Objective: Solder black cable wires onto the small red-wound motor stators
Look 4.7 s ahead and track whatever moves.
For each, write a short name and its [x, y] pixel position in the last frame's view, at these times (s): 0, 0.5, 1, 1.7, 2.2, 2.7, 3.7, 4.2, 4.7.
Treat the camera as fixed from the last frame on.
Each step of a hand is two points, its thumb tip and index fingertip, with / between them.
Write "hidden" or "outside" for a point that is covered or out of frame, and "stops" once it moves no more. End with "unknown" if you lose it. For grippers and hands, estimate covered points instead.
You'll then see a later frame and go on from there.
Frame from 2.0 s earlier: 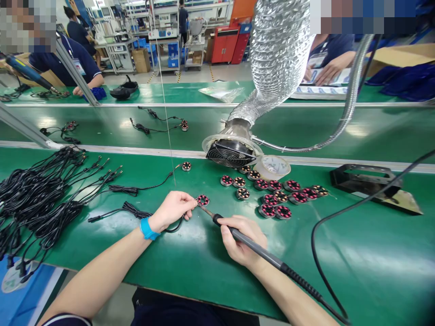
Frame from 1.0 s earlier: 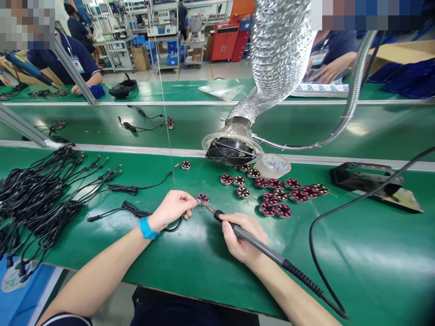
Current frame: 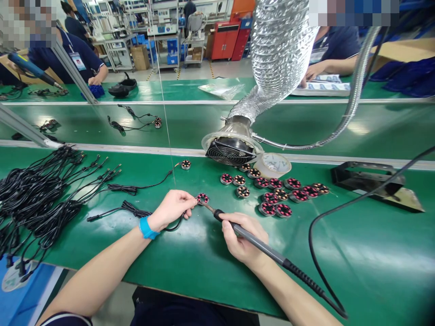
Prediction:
soldering iron: [247, 235] [246, 233] [220, 209] [220, 208] [221, 206] [219, 208] [218, 210] [216, 212] [218, 207]
red-wound motor stator: [203, 198] [203, 198] [202, 199] [209, 203] [209, 203] [207, 205] [207, 208] [206, 205] [205, 200]
black cable: [136, 211] [136, 211] [135, 211] [133, 211] [133, 210] [133, 211] [134, 211] [136, 212] [192, 218]
left hand: [200, 201]/[196, 207] [200, 201]/[196, 207] [200, 200]/[197, 207] [203, 206]/[197, 206] [201, 204]/[194, 206] [203, 206]/[199, 209] [201, 200]/[198, 208] [205, 206]/[199, 212] [212, 205]/[202, 207]
right hand: [226, 219]/[219, 219] [225, 215]/[218, 214] [211, 206]/[207, 188] [209, 208]/[205, 191] [210, 208]/[207, 191] [209, 212]/[204, 193] [208, 213]/[203, 195] [210, 210]/[202, 195] [209, 208]/[205, 192]

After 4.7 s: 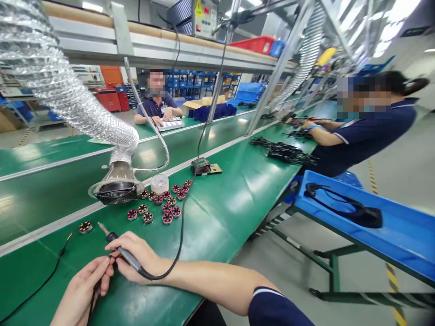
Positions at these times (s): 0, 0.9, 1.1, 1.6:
soldering iron: [125, 254] [145, 240] [144, 238] [144, 236]
red-wound motor stator: [111, 257] [111, 248] [107, 241] [89, 227]
black cable: [95, 294] outside outside outside
left hand: [113, 259]/[112, 267] [118, 254]/[112, 242] [109, 247]/[104, 240] [92, 229]/[92, 221]
right hand: [118, 262]/[104, 250] [135, 235]/[127, 229] stops

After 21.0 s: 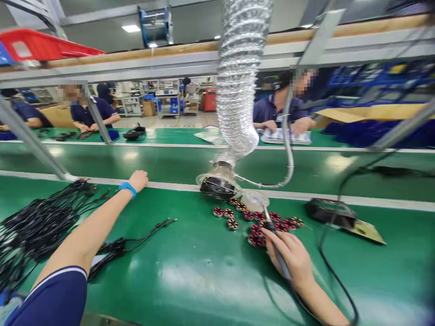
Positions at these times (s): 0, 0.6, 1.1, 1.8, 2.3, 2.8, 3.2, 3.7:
soldering iron: [277, 249] [286, 254] [271, 253] [237, 235] [222, 244] [210, 238] [214, 233] [213, 232]
pair of black cables: [122, 246] [122, 246] [123, 240] [115, 245] [132, 255] stops
black bundled cable: hidden hidden hidden [88, 249] [88, 249] [82, 236] hidden hidden
red and gold motor stator: [232, 224] [232, 224] [232, 224] hidden hidden [198, 228] stops
left hand: [147, 181]/[147, 185] [140, 178]/[142, 179] [174, 235]/[170, 239] [171, 233]/[168, 232] [160, 238]/[158, 235] [96, 241]/[92, 245] [101, 214]/[93, 214] [197, 222]/[192, 228]
right hand: [271, 239]/[263, 228] [276, 237]/[269, 228] [262, 244]/[250, 233] [241, 239]/[224, 222] [223, 246]/[209, 231] [207, 236]/[194, 221] [212, 232]/[199, 217] [201, 234]/[199, 218]

